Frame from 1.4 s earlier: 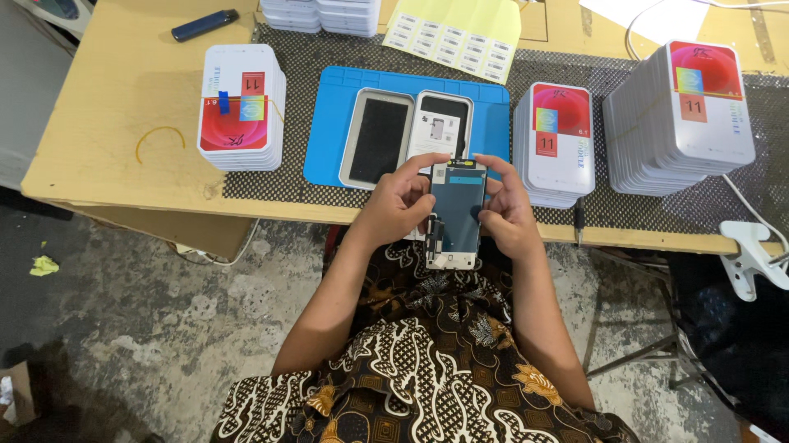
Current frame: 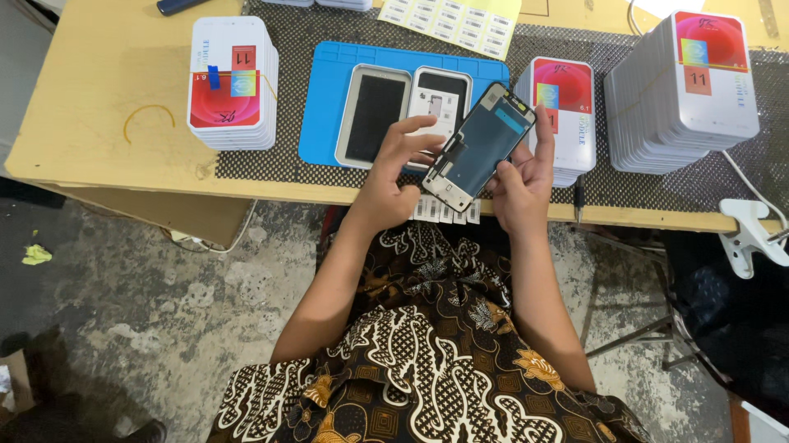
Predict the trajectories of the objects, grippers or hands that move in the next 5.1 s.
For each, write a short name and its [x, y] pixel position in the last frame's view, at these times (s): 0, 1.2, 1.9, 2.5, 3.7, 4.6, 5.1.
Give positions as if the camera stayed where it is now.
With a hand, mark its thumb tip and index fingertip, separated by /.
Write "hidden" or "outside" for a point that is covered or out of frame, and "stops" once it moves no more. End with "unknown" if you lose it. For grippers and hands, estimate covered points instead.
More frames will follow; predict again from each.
black replacement phone screen with clear film: [480, 146] [459, 133] [466, 142] [474, 154] [461, 139] [453, 138] [457, 133]
left hand: [404, 190]/[444, 139] [409, 146]/[415, 135] [419, 166]/[424, 143] [429, 181]/[434, 157] [416, 164]/[418, 135] [401, 160]/[402, 127] [408, 158]/[404, 119]
right hand: [500, 164]/[544, 112] [526, 154]/[530, 132] [537, 162]/[542, 144] [545, 161]/[548, 159] [508, 167]/[516, 177] [507, 179]/[513, 183] [519, 188]/[524, 194]

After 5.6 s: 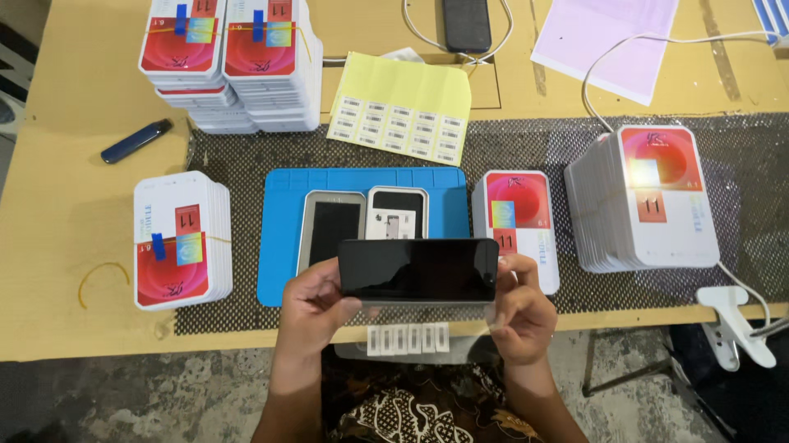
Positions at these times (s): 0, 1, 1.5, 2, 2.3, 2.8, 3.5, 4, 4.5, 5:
black replacement phone screen with clear film: [418, 269] [425, 253] [434, 269] [411, 258] [397, 258] [399, 258] [393, 265] [387, 269] [372, 275] [376, 277]
left hand: [370, 306]/[358, 257] [363, 285]/[362, 242] [365, 310]/[360, 262] [350, 281]/[344, 245] [343, 285]/[337, 249] [344, 282]/[337, 251] [331, 279]/[335, 248] [321, 272]/[330, 246] [310, 259]/[323, 247] [318, 264]/[324, 254]
right hand: [492, 330]/[503, 324] [506, 298]/[508, 298] [512, 315]/[522, 313] [478, 307]/[485, 307] [463, 296]/[472, 297] [470, 279]/[478, 283] [476, 270]/[484, 262] [456, 285]/[454, 286] [441, 291]/[435, 295] [448, 281]/[445, 289]

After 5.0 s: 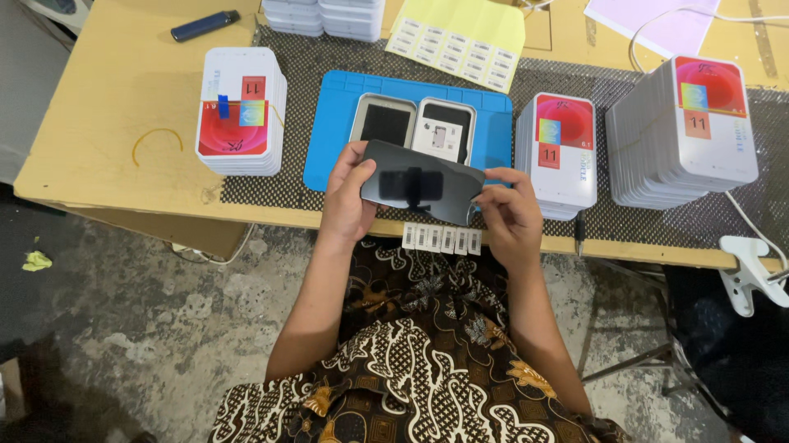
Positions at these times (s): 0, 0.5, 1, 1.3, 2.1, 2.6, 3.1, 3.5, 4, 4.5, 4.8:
black replacement phone screen with clear film: [422, 182] [433, 186] [444, 196] [428, 198] [415, 200] [437, 200] [436, 202] [437, 198] [436, 195] [427, 143] [422, 132]
left hand: [372, 159]/[378, 153] [372, 161]/[384, 161] [388, 179]/[392, 178] [375, 170]/[375, 169] [367, 163]/[369, 165] [385, 178]/[387, 179] [386, 176]/[386, 181] [389, 174]/[390, 177] [387, 173]/[390, 172] [386, 177]/[375, 160] [391, 185]/[369, 168]
right hand: [486, 196]/[482, 203] [502, 192]/[493, 197] [515, 189]/[517, 196] [517, 192]/[519, 192] [472, 214]/[475, 215] [506, 199]/[502, 203] [511, 195]/[510, 199] [508, 198]/[505, 203] [503, 210]/[502, 216] [455, 243]/[452, 208] [402, 231]/[388, 186]

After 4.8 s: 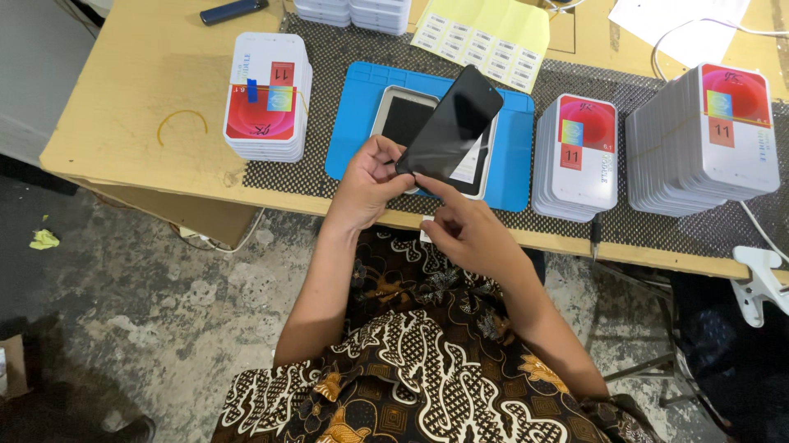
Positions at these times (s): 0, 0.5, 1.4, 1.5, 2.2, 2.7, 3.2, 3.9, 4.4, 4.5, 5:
black replacement phone screen with clear film: [451, 127] [453, 133] [479, 138] [476, 136] [470, 135] [476, 134] [466, 129] [494, 146] [488, 139] stops
left hand: [414, 179]/[394, 160] [415, 182]/[393, 165] [459, 194]/[456, 148] [457, 193]/[455, 147] [451, 189]/[448, 146] [455, 191]/[453, 148] [451, 188]/[445, 144] [439, 172]/[445, 150] [456, 191]/[462, 162] [455, 187]/[462, 162] [456, 187]/[463, 171]
right hand: [426, 224]/[415, 178] [455, 200]/[449, 152] [474, 174]/[483, 178] [467, 177]/[483, 177] [444, 212]/[465, 160] [477, 176]/[463, 165] [473, 182]/[460, 167] [475, 175]/[481, 147] [475, 162]/[494, 134] [473, 163]/[485, 139] [522, 143]/[484, 128]

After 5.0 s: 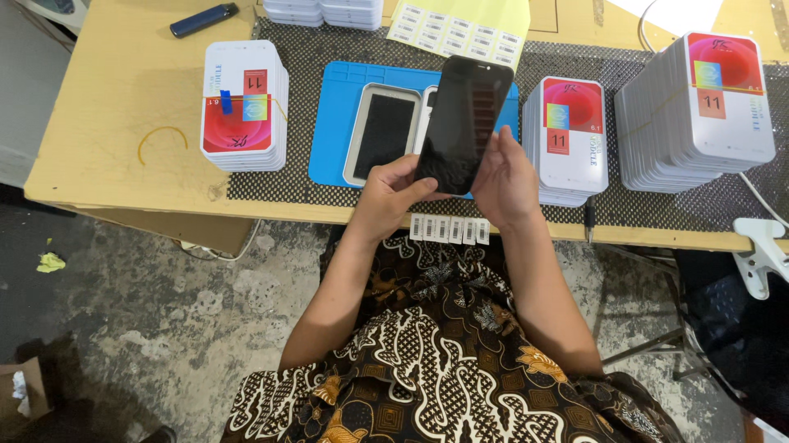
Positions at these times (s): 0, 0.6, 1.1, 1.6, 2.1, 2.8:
black replacement phone screen with clear film: [464, 126] [467, 128] [469, 128] [473, 134] [475, 137] [468, 131]
left hand: [438, 180]/[444, 163] [441, 184]/[446, 166] [443, 183]/[449, 165] [442, 191]/[450, 178] [443, 193]/[453, 177] [442, 188]/[448, 173]
right hand: [504, 129]/[465, 117] [500, 128]/[462, 109] [494, 129]/[474, 114] [498, 109]/[498, 75] [530, 97]/[495, 79] [486, 121]/[488, 98]

